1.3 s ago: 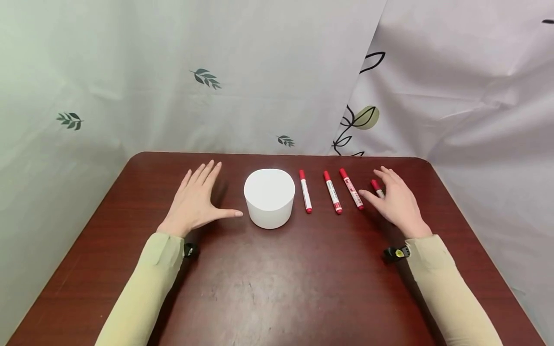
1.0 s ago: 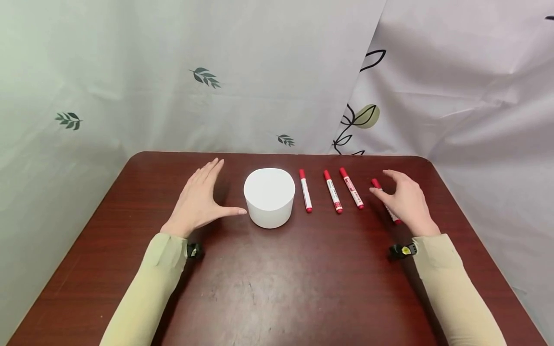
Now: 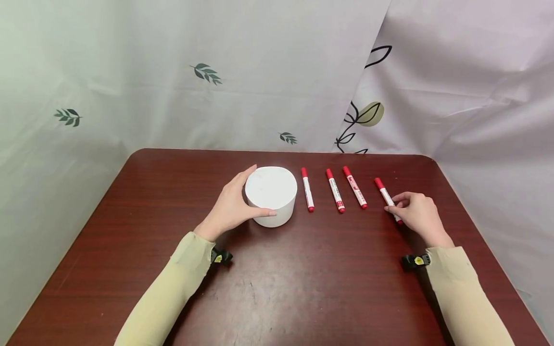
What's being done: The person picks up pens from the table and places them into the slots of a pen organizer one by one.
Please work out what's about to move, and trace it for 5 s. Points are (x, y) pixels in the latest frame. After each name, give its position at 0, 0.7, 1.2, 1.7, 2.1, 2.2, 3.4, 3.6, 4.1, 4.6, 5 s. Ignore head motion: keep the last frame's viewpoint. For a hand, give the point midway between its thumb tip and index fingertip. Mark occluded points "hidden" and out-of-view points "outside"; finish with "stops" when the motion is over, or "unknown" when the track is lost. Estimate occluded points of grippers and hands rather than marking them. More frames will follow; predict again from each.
red and white marker: (388, 200) (385, 185) (380, 173) (358, 156) (323, 157) (319, 158) (292, 184) (274, 164) stops
left hand: (261, 189) (261, 189) (261, 188) (261, 188) (261, 188) (261, 188) (259, 190) (255, 192) (249, 193) (258, 189) (259, 191)
right hand: (390, 207) (393, 190) (388, 170) (365, 151) (329, 152) (323, 153) (299, 179) (313, 178) (341, 178) (357, 182) (363, 188)

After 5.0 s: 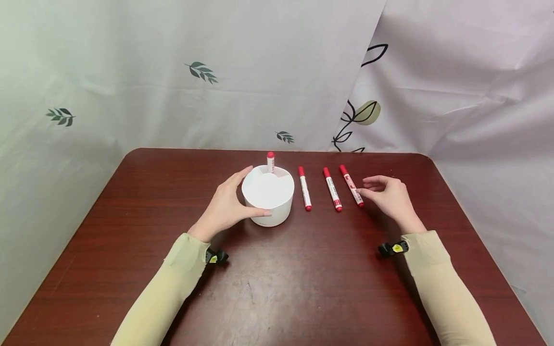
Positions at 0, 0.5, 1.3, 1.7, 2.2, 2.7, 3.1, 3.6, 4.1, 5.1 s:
red and white marker: (351, 185) (351, 185) (350, 182) (352, 179) (354, 173) (350, 158) (339, 150) (313, 162) (294, 181) (290, 186)
right hand: (360, 187) (356, 193) (358, 192) (362, 186) (365, 171) (367, 157) (355, 143) (321, 151) (293, 170) (292, 181)

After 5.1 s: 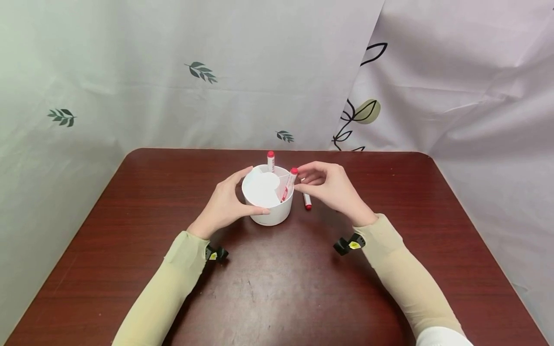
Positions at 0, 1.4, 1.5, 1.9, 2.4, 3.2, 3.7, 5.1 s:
red and white marker: (289, 185) (267, 162) stops
red and white marker: (332, 188) (332, 188) (332, 188) (332, 187) (330, 187) (335, 168) (336, 170) (318, 162)
right hand: (292, 181) (334, 183) (335, 184) (335, 192) (332, 196) (344, 175) (345, 164) (325, 153)

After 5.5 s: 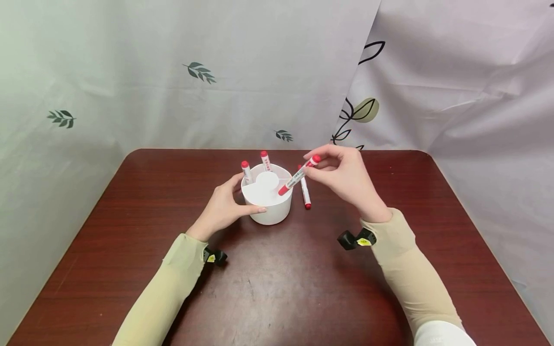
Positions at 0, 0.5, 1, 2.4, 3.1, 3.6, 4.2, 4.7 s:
red and white marker: (299, 175) (288, 185) (288, 187) (274, 163) stops
red and white marker: (305, 189) (305, 189) (305, 189) (305, 189) (302, 186) (302, 181) (317, 178) (321, 166)
right hand: (301, 165) (285, 179) (284, 182) (307, 182) (301, 196) (306, 190) (323, 171) (331, 163)

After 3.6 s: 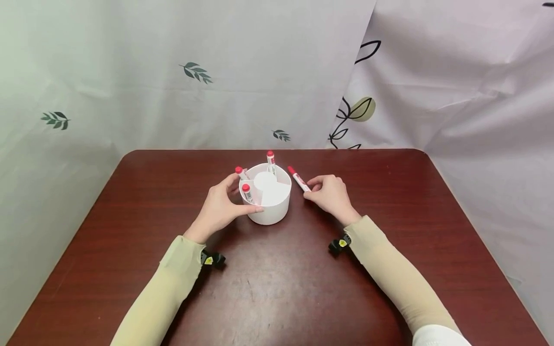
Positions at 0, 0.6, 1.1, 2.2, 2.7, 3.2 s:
red and white marker: (300, 182) (315, 178) (319, 167) hidden hidden (286, 190)
right hand: (303, 190) (321, 171) (329, 163) (322, 156) (311, 162) (282, 187)

